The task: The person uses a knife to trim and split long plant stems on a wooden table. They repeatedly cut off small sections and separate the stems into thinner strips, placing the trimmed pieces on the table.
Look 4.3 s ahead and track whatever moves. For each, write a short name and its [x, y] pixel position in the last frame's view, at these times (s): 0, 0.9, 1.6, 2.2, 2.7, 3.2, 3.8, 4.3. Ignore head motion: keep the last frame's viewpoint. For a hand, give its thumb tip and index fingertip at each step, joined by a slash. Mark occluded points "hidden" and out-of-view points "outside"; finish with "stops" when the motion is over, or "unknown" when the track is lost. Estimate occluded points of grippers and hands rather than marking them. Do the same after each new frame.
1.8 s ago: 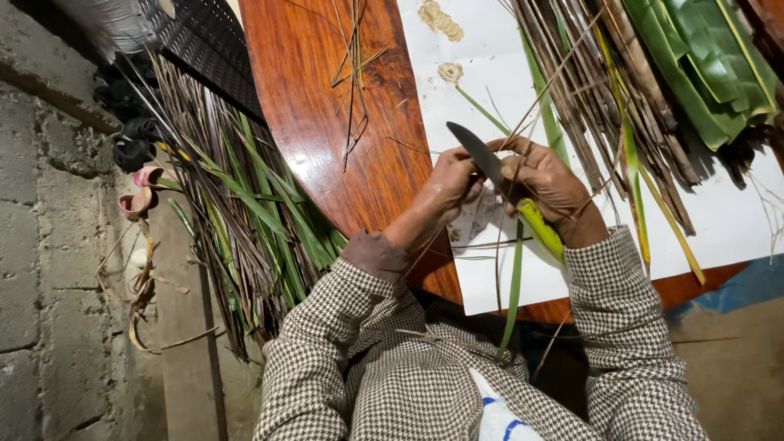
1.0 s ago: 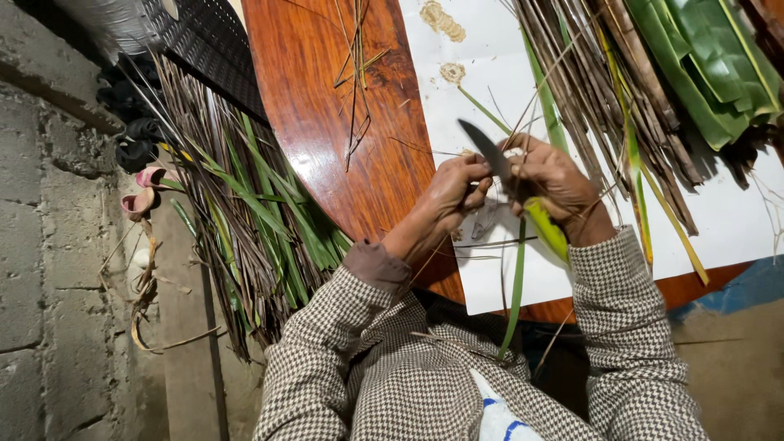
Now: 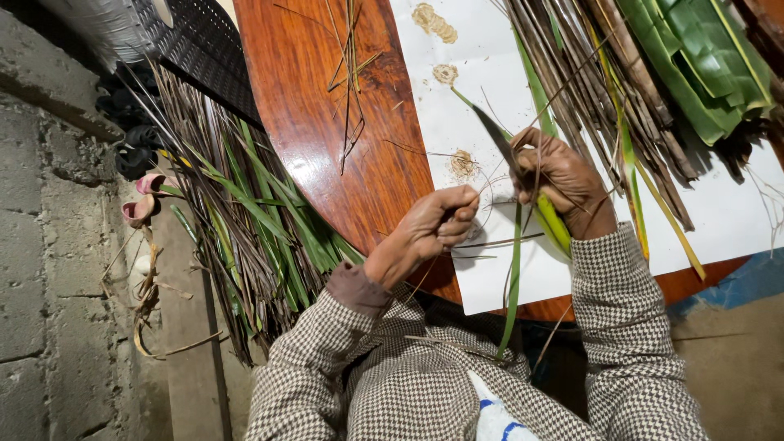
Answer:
knife with yellow-green handle: [527, 179] [525, 178] [524, 177] [545, 170] [522, 180] [514, 186] stops
long thin tan plant stem: [540, 113] [549, 107] [554, 103] [553, 97] [570, 110] [566, 102] [537, 99] [548, 106]
left hand: [473, 193]/[474, 201] [497, 155]/[502, 152] [500, 158]/[502, 158] [484, 168]/[482, 173] [495, 159]/[491, 161] [495, 165]/[494, 171] [484, 161]/[486, 168] [491, 164]/[499, 163]
right hand: [516, 160]/[509, 147] [518, 155]/[513, 140] [516, 159]/[513, 139] [539, 139]/[529, 121] [512, 166]/[509, 143] [503, 171]/[497, 154] [506, 164]/[499, 138] [502, 184]/[493, 154]

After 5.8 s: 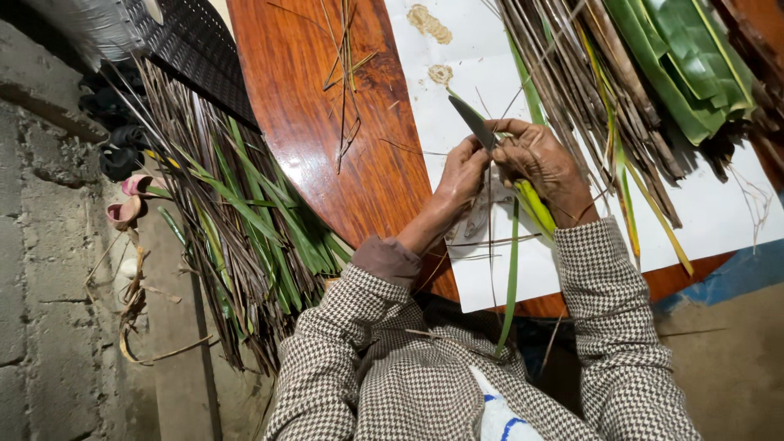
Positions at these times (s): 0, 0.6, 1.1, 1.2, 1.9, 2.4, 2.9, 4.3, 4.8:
knife with yellow-green handle: [507, 165] [515, 179] [509, 184] [509, 185] [551, 180] [512, 184] [509, 184] [610, 140] [509, 180]
long thin tan plant stem: [524, 83] [511, 96] [507, 93] [501, 92] [502, 90] [528, 95] [528, 95] [536, 132] [510, 103]
left hand: [501, 143]/[503, 132] [487, 140]/[489, 142] [492, 137]/[490, 145] [492, 139]/[490, 146] [486, 143]/[489, 149] [495, 146]/[494, 149] [488, 147]/[488, 146] [460, 168]/[445, 174] [478, 146]/[480, 149]
right hand: [488, 155]/[482, 130] [500, 149]/[492, 128] [498, 155]/[499, 117] [495, 154]/[494, 120] [541, 136]/[532, 113] [502, 159]/[498, 136] [497, 162]/[497, 138] [617, 91]/[622, 82] [495, 160]/[494, 136]

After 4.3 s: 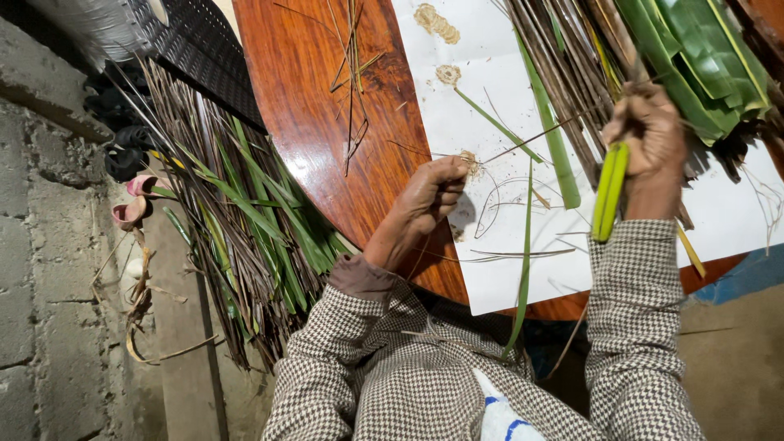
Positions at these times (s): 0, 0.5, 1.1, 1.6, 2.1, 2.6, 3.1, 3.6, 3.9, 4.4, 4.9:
knife with yellow-green handle: [620, 141] [518, 181] [508, 184] [507, 184] [511, 183] [512, 186] [516, 185] [526, 178] [539, 167] [554, 163] [539, 175]
long thin tan plant stem: [545, 132] [519, 104] [547, 97] [546, 99] [530, 107] [526, 102] [546, 101] [538, 114] [522, 151] [502, 181] [503, 138]
left hand: [468, 170]/[453, 176] [486, 147]/[488, 150] [481, 157]/[481, 157] [483, 160]/[492, 146] [483, 164]/[479, 161] [494, 162]/[490, 161] [491, 167]/[490, 165] [486, 184]/[486, 189] [469, 208]/[468, 214] [440, 246]/[436, 251] [438, 138]/[438, 142]
right hand: [628, 90]/[633, 81] [503, 162]/[503, 137] [495, 154]/[495, 141] [493, 158]/[495, 147] [499, 150]/[500, 145] [498, 158]/[498, 151] [500, 157]/[503, 152] [513, 152]/[512, 142] [529, 139]/[531, 129] [544, 128]/[540, 120] [528, 141]/[512, 114]

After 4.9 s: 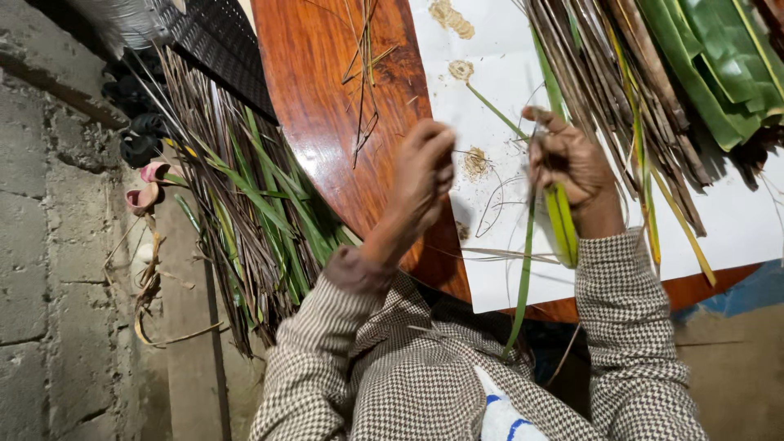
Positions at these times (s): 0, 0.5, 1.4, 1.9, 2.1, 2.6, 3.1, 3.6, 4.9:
knife with yellow-green handle: [550, 174] [549, 176] [587, 154] [558, 172] [566, 168] [563, 172] [555, 176] [534, 190] [533, 184]
long thin tan plant stem: [514, 135] [547, 115] [562, 121] [576, 93] [533, 96] [323, 115] [435, 121] [481, 123] [333, 167]
left hand: [449, 132]/[449, 137] [498, 149]/[496, 152] [478, 168]/[473, 174] [476, 166]/[477, 171] [474, 166]/[475, 168] [262, 81]/[266, 66] [165, 136]/[178, 116] [487, 114]/[486, 115] [444, 116]/[448, 115]
right hand: [540, 140]/[525, 112] [538, 138]/[530, 112] [602, 110]/[602, 78] [554, 128]/[553, 105] [566, 124]/[561, 95] [564, 126]/[551, 112] [551, 135]/[537, 122] [526, 153]/[507, 134] [520, 155]/[504, 132]

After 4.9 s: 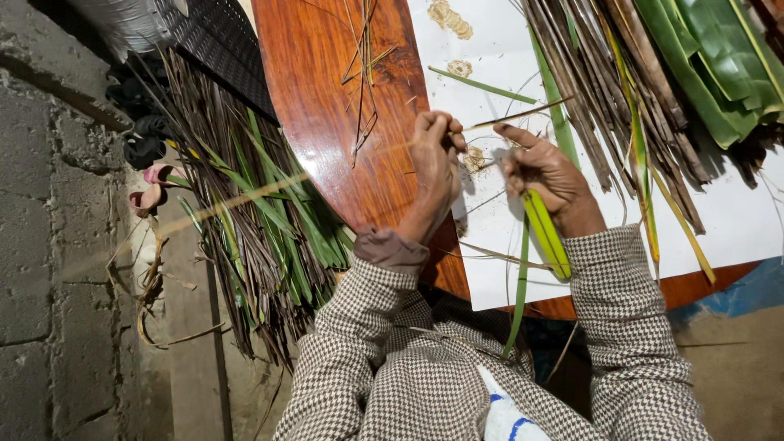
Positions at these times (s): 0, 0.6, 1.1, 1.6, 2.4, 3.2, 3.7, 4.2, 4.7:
knife with yellow-green handle: [529, 184] [531, 176] [532, 175] [520, 179] [529, 175] [534, 170] [513, 184] [532, 174] [528, 172]
long thin tan plant stem: [331, 168] [420, 170] [429, 191] [430, 203] [411, 228] [387, 253] [405, 236] [374, 263] [379, 241]
left hand: [440, 116]/[444, 116] [514, 153]/[514, 165] [483, 161]/[481, 148] [492, 154]/[489, 151] [470, 182]/[473, 185] [457, 201]/[455, 202] [477, 175]/[477, 173] [446, 215]/[446, 212] [448, 194]/[449, 191]
right hand: [516, 155]/[500, 132] [525, 140]/[518, 117] [525, 139]/[520, 117] [513, 149]/[513, 129] [519, 143]/[519, 132] [525, 143]/[526, 128] [498, 160]/[495, 147] [522, 146]/[522, 136] [521, 148]/[524, 137]

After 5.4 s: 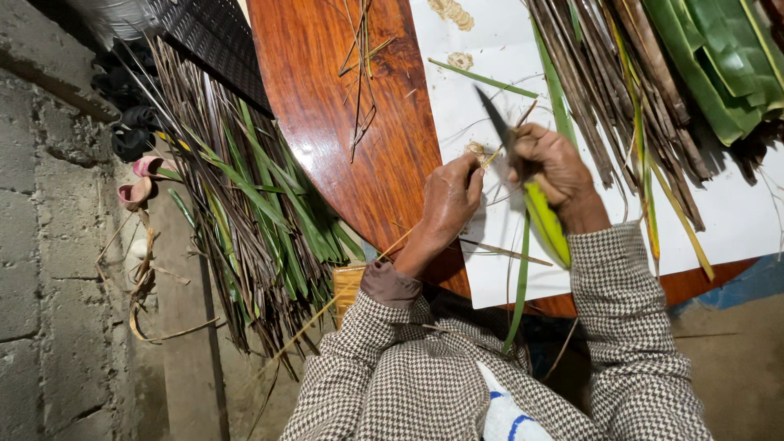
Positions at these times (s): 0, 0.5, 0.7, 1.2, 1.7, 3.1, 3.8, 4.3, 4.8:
knife with yellow-green handle: [524, 175] [529, 172] [509, 182] [515, 180] [512, 182] [535, 165] [533, 164] [528, 175] [523, 172]
left hand: [482, 172]/[477, 174] [468, 177]/[468, 179] [474, 166]/[469, 165] [477, 168]/[476, 169] [468, 157]/[470, 162] [471, 170]/[469, 175] [469, 174]/[465, 181] [465, 171]/[463, 174] [459, 170]/[454, 173]
right hand: [513, 147]/[515, 136] [520, 138]/[523, 124] [500, 157]/[496, 138] [506, 153]/[503, 139] [500, 157]/[496, 137] [529, 131]/[536, 108] [525, 139]/[533, 100] [524, 138]/[544, 89] [500, 166]/[528, 116]

